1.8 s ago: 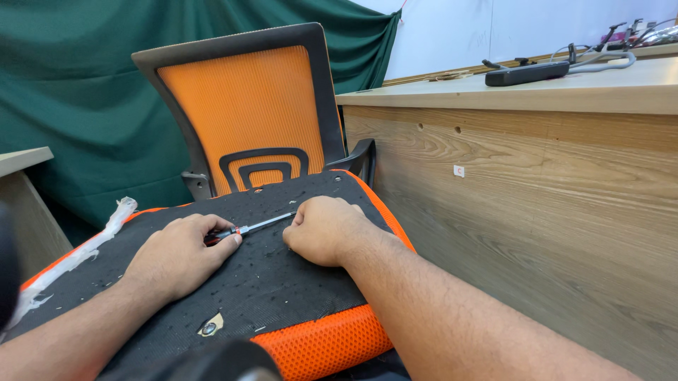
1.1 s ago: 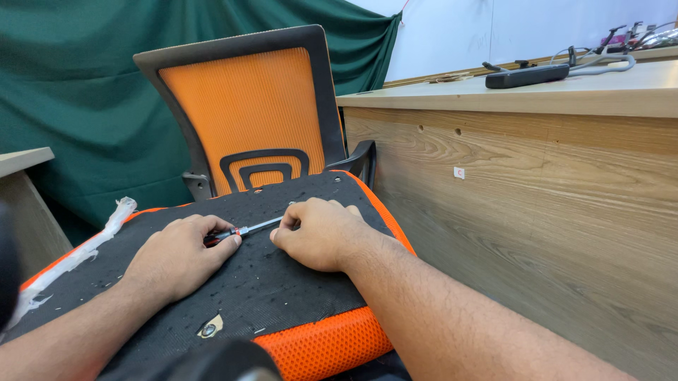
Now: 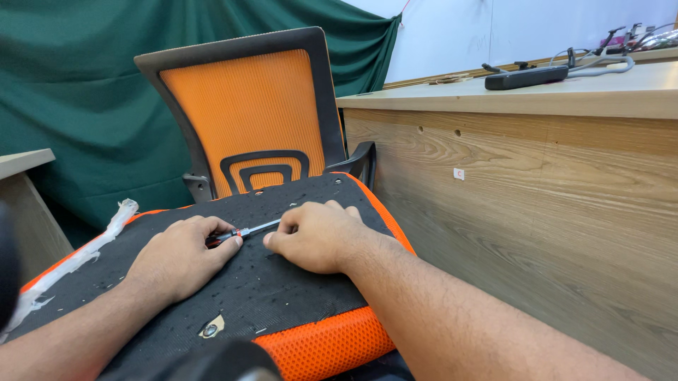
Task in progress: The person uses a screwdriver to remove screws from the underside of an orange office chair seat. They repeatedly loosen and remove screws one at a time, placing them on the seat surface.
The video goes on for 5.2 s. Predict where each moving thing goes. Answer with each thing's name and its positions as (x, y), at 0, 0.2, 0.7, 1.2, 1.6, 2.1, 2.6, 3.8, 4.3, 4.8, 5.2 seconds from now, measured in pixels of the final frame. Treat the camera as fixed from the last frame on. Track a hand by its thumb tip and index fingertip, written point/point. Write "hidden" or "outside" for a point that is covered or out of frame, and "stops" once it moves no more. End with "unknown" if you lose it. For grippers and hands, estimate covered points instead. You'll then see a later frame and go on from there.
right hand: (266, 244)/(285, 246) (258, 232)/(282, 242) (265, 257)/(280, 257) (281, 242)/(294, 233) (276, 230)/(295, 239) (260, 249)/(280, 246) (273, 236)/(294, 245) (284, 252)/(293, 234) (285, 256)/(299, 254) (283, 247)/(291, 242) (284, 259)/(301, 253)

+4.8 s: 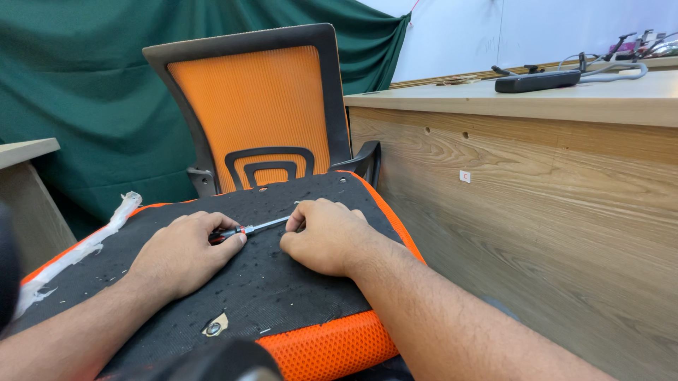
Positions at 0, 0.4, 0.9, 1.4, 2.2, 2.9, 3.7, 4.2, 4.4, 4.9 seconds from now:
red and black screwdriver: (236, 232) (236, 231) (235, 231) (236, 231) (236, 231) (261, 229) (304, 153) (291, 154) (270, 156) (259, 155)
left hand: (243, 241)/(233, 235) (241, 241)/(233, 235) (242, 240)/(234, 236) (242, 241)/(233, 237) (242, 240)/(234, 236) (258, 247)/(263, 218) (299, 245)/(289, 248) (296, 241)/(296, 244) stops
right hand: (286, 242)/(293, 236) (286, 254)/(303, 248) (290, 247)/(284, 248) (283, 257)/(304, 247) (289, 248)/(286, 245) (276, 234)/(270, 206) (298, 171)/(300, 149) (290, 175)/(296, 144) (279, 189)/(282, 171) (275, 191)/(269, 170)

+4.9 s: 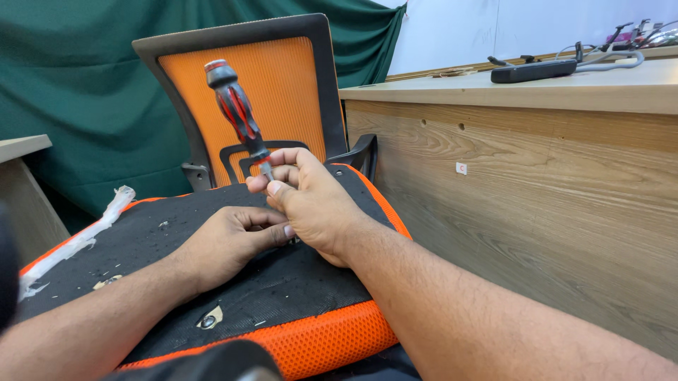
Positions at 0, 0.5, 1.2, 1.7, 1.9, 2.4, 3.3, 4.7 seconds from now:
red and black screwdriver: (255, 147) (285, 146) (275, 151) (272, 148) (255, 153) (259, 145) (281, 140) (223, 210)
left hand: (289, 232)/(294, 235) (295, 228)/(288, 238) (295, 242)/(286, 247) (296, 241)/(289, 241) (294, 239)/(289, 242) (295, 235)/(288, 241) (292, 234)/(286, 237) (229, 225)/(237, 204)
right hand: (271, 183)/(265, 162) (282, 182)/(281, 173) (270, 198)/(273, 189) (276, 196)/(273, 190) (271, 201)/(268, 193) (268, 193)/(276, 186) (277, 184)/(273, 185) (283, 229)/(300, 220)

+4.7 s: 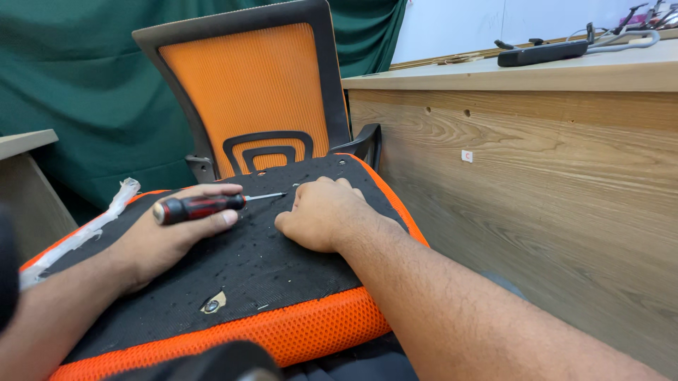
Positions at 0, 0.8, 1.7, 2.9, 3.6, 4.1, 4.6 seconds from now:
red and black screwdriver: (222, 203) (228, 213) stops
left hand: (229, 218)/(237, 198) (245, 230)/(250, 200) stops
right hand: (283, 222)/(300, 212) (279, 232)/(294, 231) (284, 233)/(292, 223) (284, 228)/(300, 230) (282, 234)/(302, 233) (281, 231)/(291, 232) (282, 229)/(301, 219)

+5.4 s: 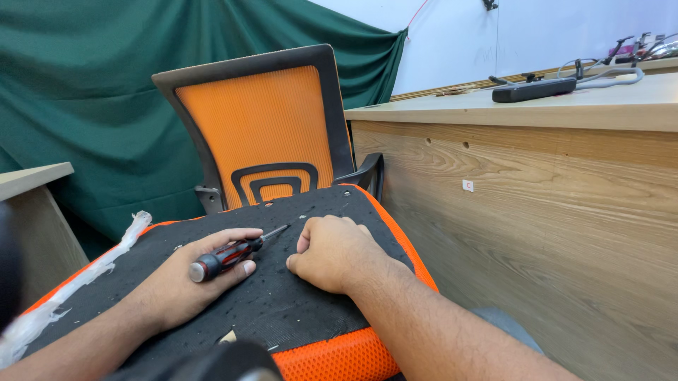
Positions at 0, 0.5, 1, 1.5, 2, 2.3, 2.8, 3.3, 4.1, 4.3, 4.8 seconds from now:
red and black screwdriver: (242, 249) (244, 247) (240, 247) (213, 235) (219, 241) (252, 240) (267, 222) (349, 156) (357, 160) (356, 157) (337, 162)
orange chair seat with black underside: (240, 284) (240, 284) (240, 284) (240, 284) (229, 280) (241, 278) (233, 276) (235, 280) (236, 285) (232, 289) (226, 286)
small black screw: hidden hidden hidden (279, 236) (241, 253) stops
left hand: (258, 265)/(263, 233) (259, 263)/(262, 233) (256, 264)/(257, 235) (214, 232)/(223, 227) (238, 252)/(238, 232) (277, 252)/(274, 230) (288, 229)/(290, 207) (334, 261)/(330, 241) (356, 250)/(350, 245) (353, 242)/(342, 242) (344, 244)/(342, 244)
right hand: (295, 267)/(307, 262) (300, 260)/(318, 257) (299, 247)/(312, 253) (280, 235)/(287, 231) (320, 216)/(325, 208) (307, 217)/(312, 216) (288, 232)/(275, 204) (332, 152)/(345, 151) (345, 150)/(355, 149) (344, 152)/(348, 147) (323, 159)/(331, 152)

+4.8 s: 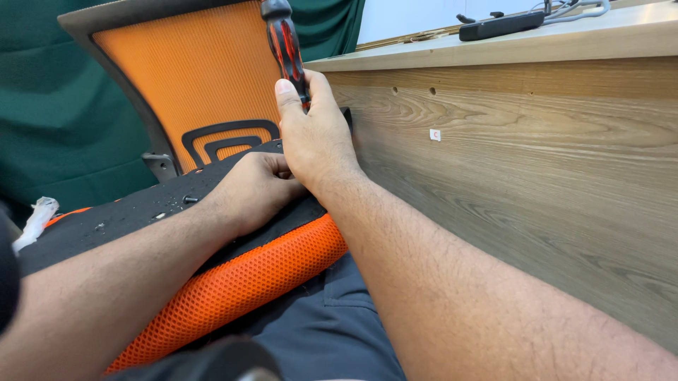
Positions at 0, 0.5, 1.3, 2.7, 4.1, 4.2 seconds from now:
red and black screwdriver: (299, 90) (305, 89) (297, 93) (305, 77) (316, 86) (315, 87)
left hand: (313, 182)/(312, 185) (318, 181)/(312, 187) (316, 181)/(315, 186) (294, 192)/(303, 176) (291, 197)/(303, 181) (291, 197)/(303, 182)
right hand: (281, 84)/(291, 80) (287, 81)/(299, 88) (287, 95)/(298, 91) (314, 37)/(296, 98) (314, 55)/(302, 100) (317, 57)/(302, 102)

